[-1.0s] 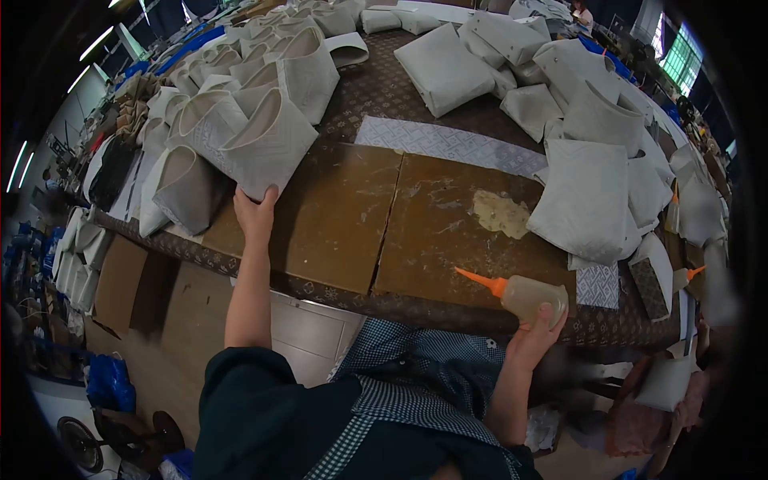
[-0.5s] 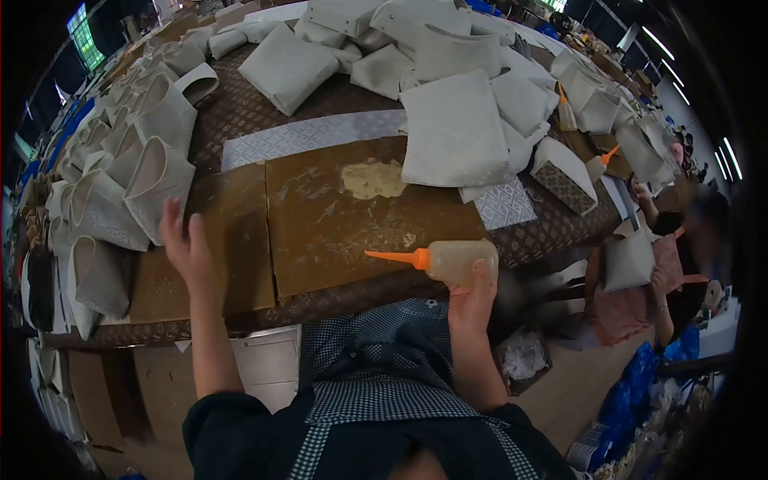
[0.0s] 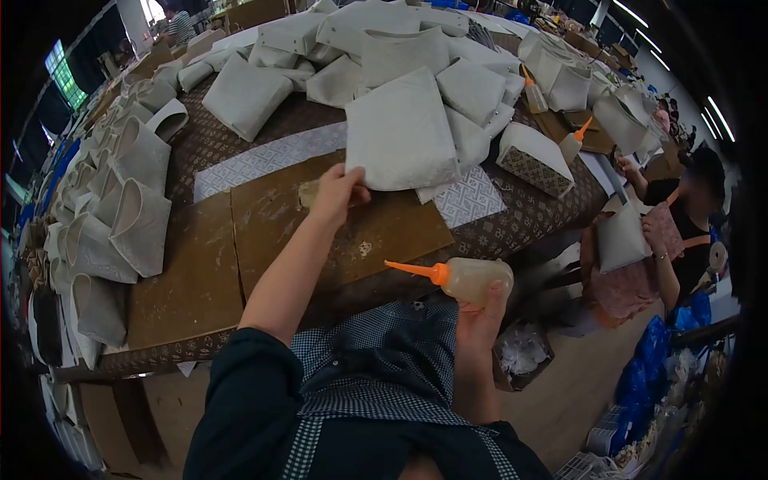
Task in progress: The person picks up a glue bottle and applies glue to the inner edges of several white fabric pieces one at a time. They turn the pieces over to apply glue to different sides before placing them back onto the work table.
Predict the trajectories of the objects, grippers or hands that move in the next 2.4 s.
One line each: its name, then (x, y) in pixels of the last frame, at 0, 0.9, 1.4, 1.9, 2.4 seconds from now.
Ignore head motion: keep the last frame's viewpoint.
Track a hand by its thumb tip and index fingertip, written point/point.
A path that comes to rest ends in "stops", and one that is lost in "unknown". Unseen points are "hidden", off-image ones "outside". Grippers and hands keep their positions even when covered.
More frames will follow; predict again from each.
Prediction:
glue bottle with orange nozzle: (470, 280) (432, 266) (431, 260) (413, 235) (405, 240)
white embossed fabric pouch: (400, 133) (253, 232) (267, 252) stops
left hand: (363, 169)/(364, 170) (186, 254)/(183, 239) (191, 261)/(203, 247) (192, 249)/(206, 239) (192, 250)/(207, 239)
right hand: (501, 283)/(497, 260) (462, 267)/(463, 242) (449, 261)/(476, 236) (421, 236)/(453, 211) (415, 237)/(441, 213)

